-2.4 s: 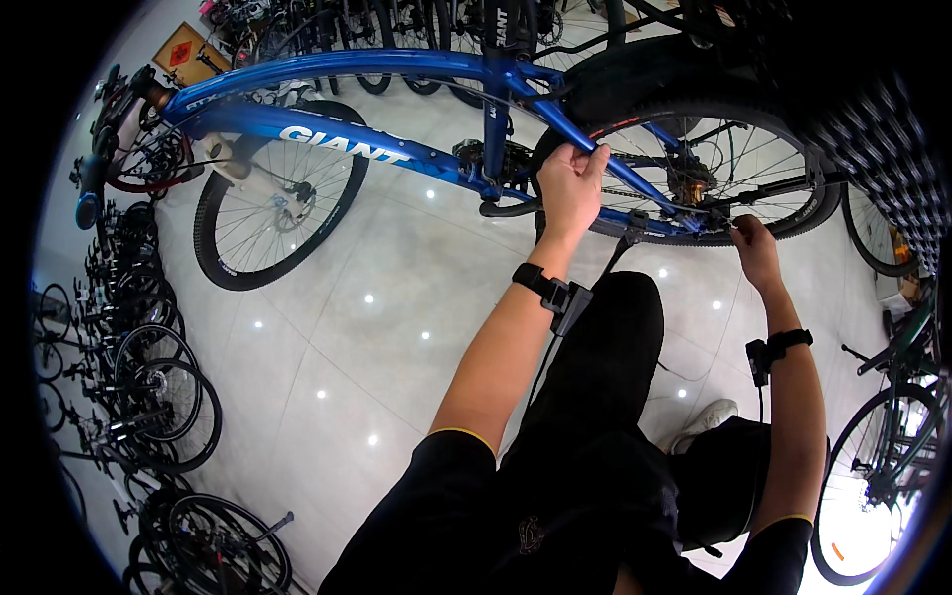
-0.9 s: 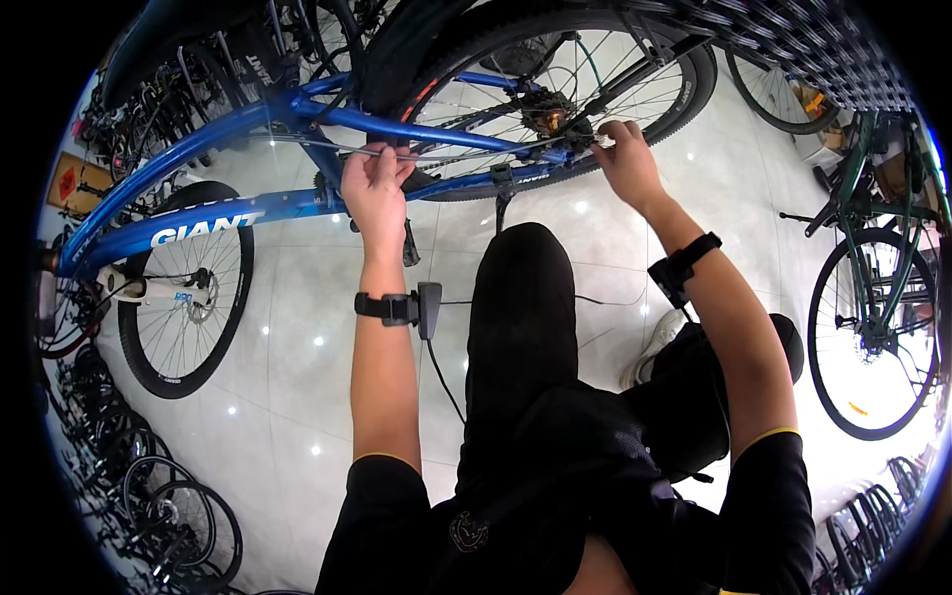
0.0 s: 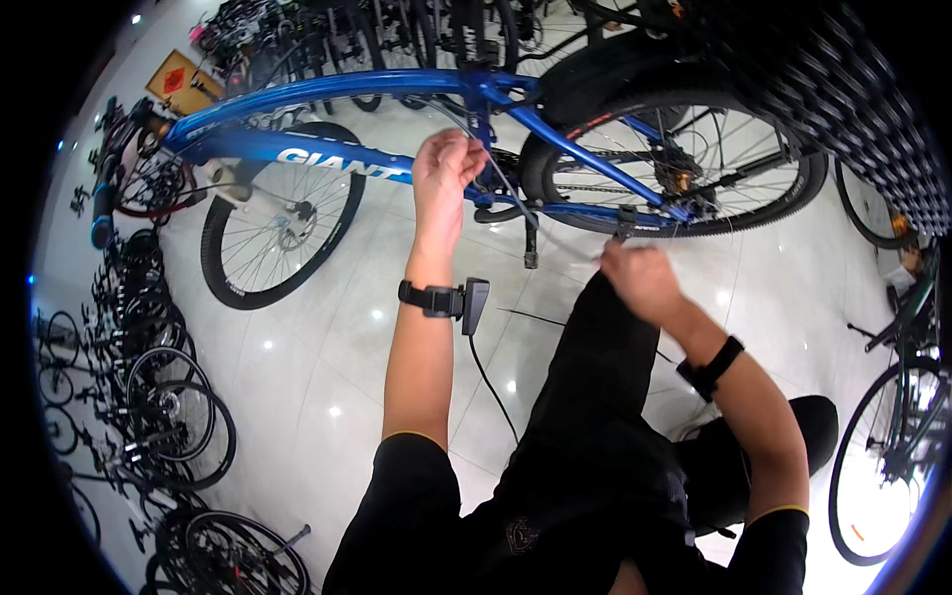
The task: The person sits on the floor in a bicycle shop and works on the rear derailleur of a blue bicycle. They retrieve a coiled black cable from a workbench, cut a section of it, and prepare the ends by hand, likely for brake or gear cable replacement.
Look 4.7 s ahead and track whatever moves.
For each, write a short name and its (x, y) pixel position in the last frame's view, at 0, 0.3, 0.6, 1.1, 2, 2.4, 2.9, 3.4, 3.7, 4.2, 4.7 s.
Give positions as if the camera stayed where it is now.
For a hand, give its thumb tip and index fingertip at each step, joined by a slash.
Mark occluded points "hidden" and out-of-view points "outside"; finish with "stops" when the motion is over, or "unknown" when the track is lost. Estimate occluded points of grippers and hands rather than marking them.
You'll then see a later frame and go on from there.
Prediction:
short gray cable housing: (515, 195) (497, 204) (534, 218) (518, 227) (574, 242) (685, 253) (845, 313) (912, 432) hidden hidden hidden
left hand: (459, 142)/(459, 136) (429, 101)/(436, 105) (418, 107)/(427, 114) (430, 109)/(433, 112) (464, 116)/(470, 130) (639, 208)/(640, 212) (490, 162)/(499, 170) (574, 278)/(559, 281) (552, 335)/(546, 334) (647, 556)/(617, 545) (872, 482)/(843, 491)
right hand: (593, 265)/(607, 262) (561, 339)/(560, 335) (649, 338)/(657, 335) (586, 398)/(590, 410) (678, 403)/(668, 398) (746, 309)/(744, 313) (890, 387)/(885, 391) unknown

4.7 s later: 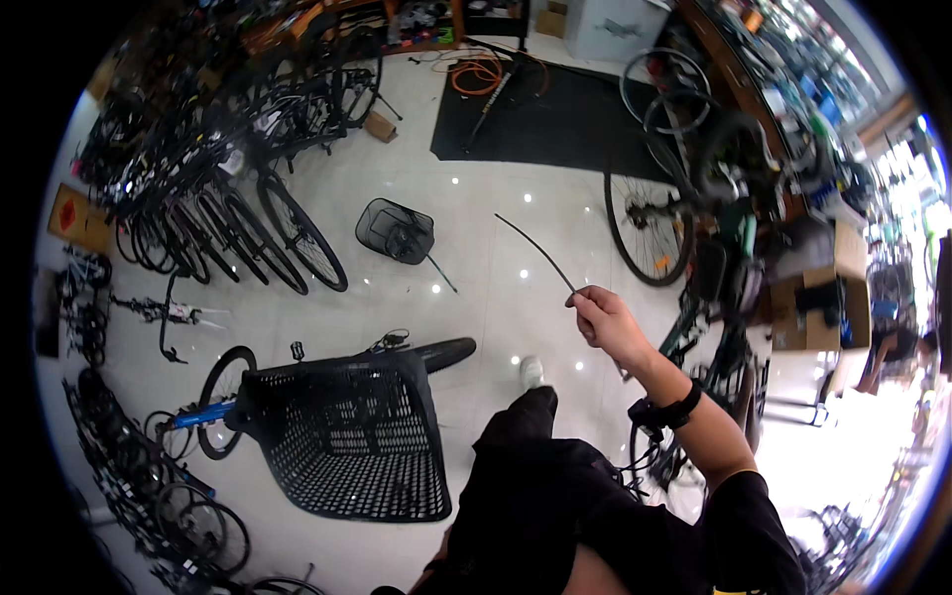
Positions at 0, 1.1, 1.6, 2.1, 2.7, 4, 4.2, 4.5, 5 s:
short gray cable housing: (538, 247) (435, 18) (465, 31) (426, 12) (404, 48) (410, 49) (411, 54) (411, 55) (407, 34)
small gray cable coil: hidden (432, 59) (432, 59) (432, 59) (432, 59) (432, 59) (432, 59) (439, 62) (425, 29)
left hand: (465, 520)/(462, 517) (436, 235)/(437, 241) (371, 76)/(370, 77) (398, 26)/(395, 30) (381, 38)/(379, 42) (391, 42)/(390, 44) (394, 50)/(393, 51) (396, 54)/(394, 56) (398, 36)/(397, 40)
right hand: (577, 299)/(569, 308) (464, 32)/(469, 38) (490, 20)/(492, 22) (453, 0)/(454, 2) (461, 59)/(467, 62) (437, 69)/(438, 69) (440, 71)/(438, 71) (440, 74)/(441, 76) (435, 34)/(436, 36)

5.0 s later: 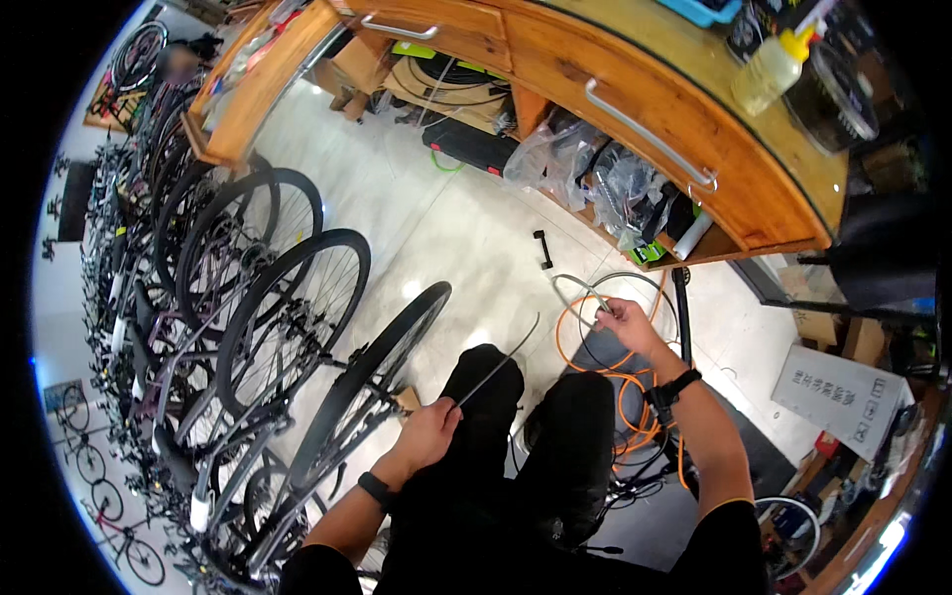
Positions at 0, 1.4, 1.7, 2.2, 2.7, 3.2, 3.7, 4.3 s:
thin black cable coil: hidden hidden hidden hidden hidden (431, 111) (402, 152) (359, 170)
left hand: (457, 412)/(452, 417) (421, 104)/(429, 102) (427, 110)/(433, 109) (424, 106)/(428, 107) (417, 100)/(420, 100) (400, 106)/(404, 105) (352, 169)/(360, 165) (309, 198)/(310, 201)
right hand: (599, 311)/(599, 315) (798, 298)/(810, 278) (799, 348)/(807, 311) (794, 344)/(802, 318) (795, 350)/(803, 323) (824, 295)/(834, 288) (811, 257)/(826, 259) (809, 266)/(823, 260)

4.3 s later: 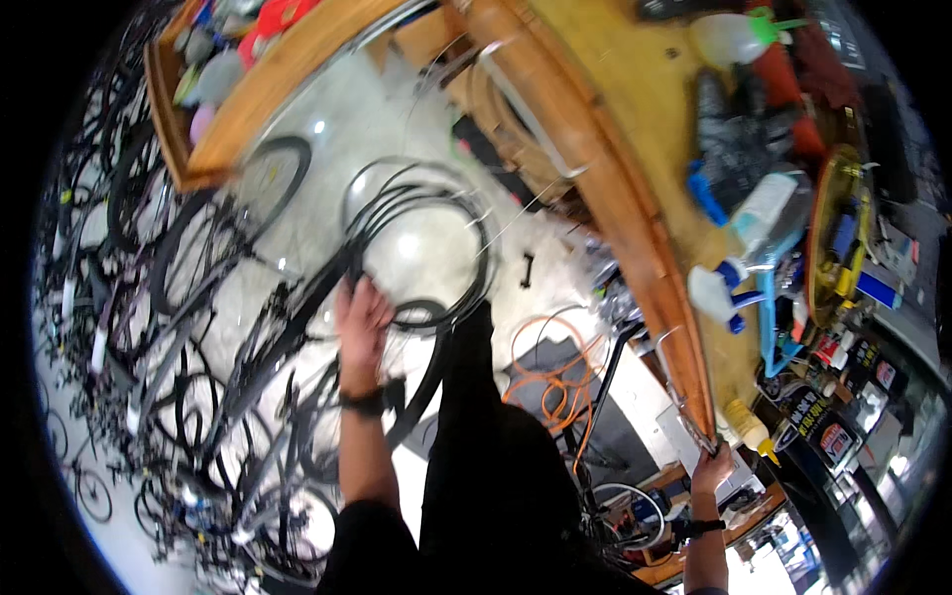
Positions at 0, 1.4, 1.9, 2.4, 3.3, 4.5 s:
thin black cable coil: (421, 253) (824, 156) stops
thick black cable coil with white tie: hidden hidden hidden (527, 101) (544, 157) (469, 304)
left hand: (363, 283)/(362, 284) (642, 106)/(658, 114) (576, 152)/(572, 146) (608, 141)/(607, 119) (522, 159)/(487, 133) (452, 343)/(452, 324)
right hand: (706, 444)/(715, 446) (690, 451)/(701, 448) (702, 461)/(713, 461) (716, 465)/(728, 464) (718, 462)/(727, 461) (716, 448)/(728, 451)

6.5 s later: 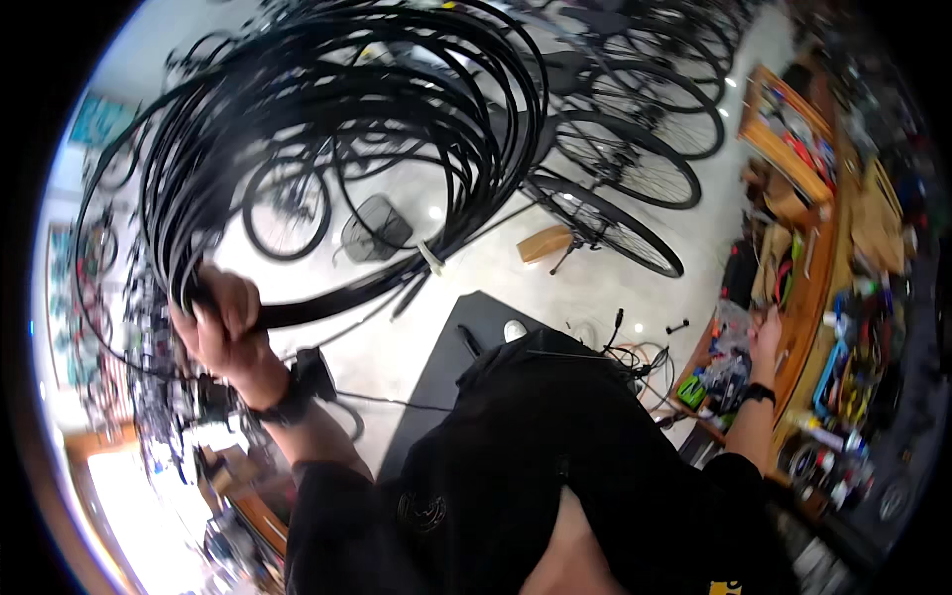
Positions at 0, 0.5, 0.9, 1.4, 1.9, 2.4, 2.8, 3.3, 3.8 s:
thick black cable coil with white tie: (335, 164) (228, 275) (231, 328) (183, 336) (134, 270) (134, 252) (131, 233) (166, 199) (204, 191)
left hand: (195, 308)/(196, 256) (163, 366)/(175, 359) (196, 424)/(204, 409) (173, 432)/(172, 424) (135, 313)/(135, 309) (141, 296)/(141, 291) (139, 261)/(141, 260) (188, 200)/(191, 196) (224, 197)/(226, 198)
right hand: (777, 304)/(766, 305) (737, 252)/(734, 254) (421, 252)/(419, 249) (229, 231)/(227, 245) (194, 134)/(193, 143) (171, 164)/(174, 169) (139, 209)/(146, 206) (141, 239)/(147, 234) (174, 218)/(175, 216)

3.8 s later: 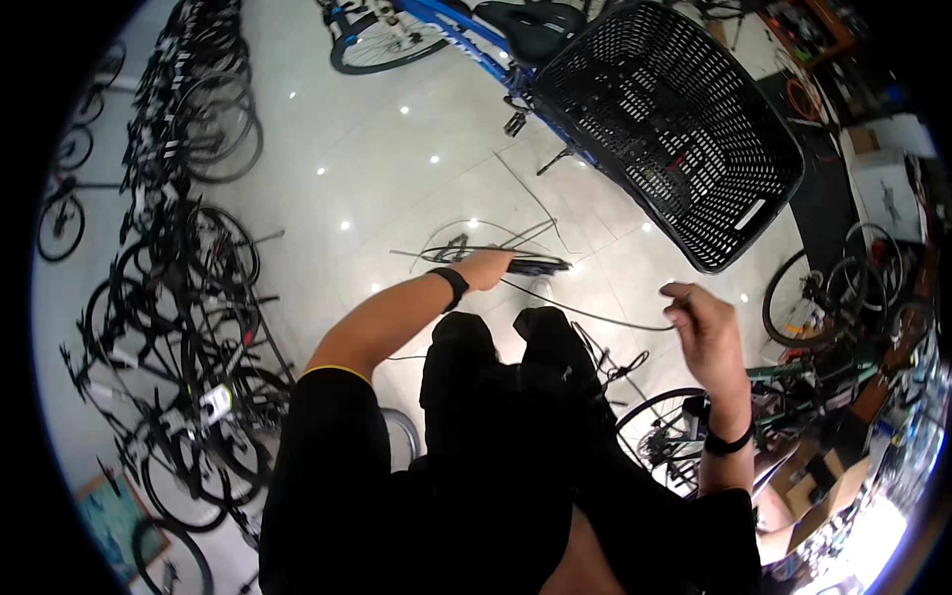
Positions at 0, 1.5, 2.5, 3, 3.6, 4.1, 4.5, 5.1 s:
thick black cable coil with white tie: (506, 262) (552, 230) (549, 201) (551, 187) (546, 188) (550, 197) (549, 195) (550, 187)
left hand: (500, 267)/(508, 263) (524, 185)/(537, 175) (516, 64)/(520, 66) (512, 52)/(514, 48) (517, 63)/(516, 62) (519, 115)/(521, 110) (510, 84)/(512, 79) (509, 52)/(511, 48)
right hand: (666, 311)/(671, 297) (563, 189)/(564, 181) (583, 228)/(580, 236) (592, 215)/(586, 219) (582, 218)/(578, 222) (574, 226)/(571, 230) (576, 226)/(573, 230) (572, 218)/(570, 221)

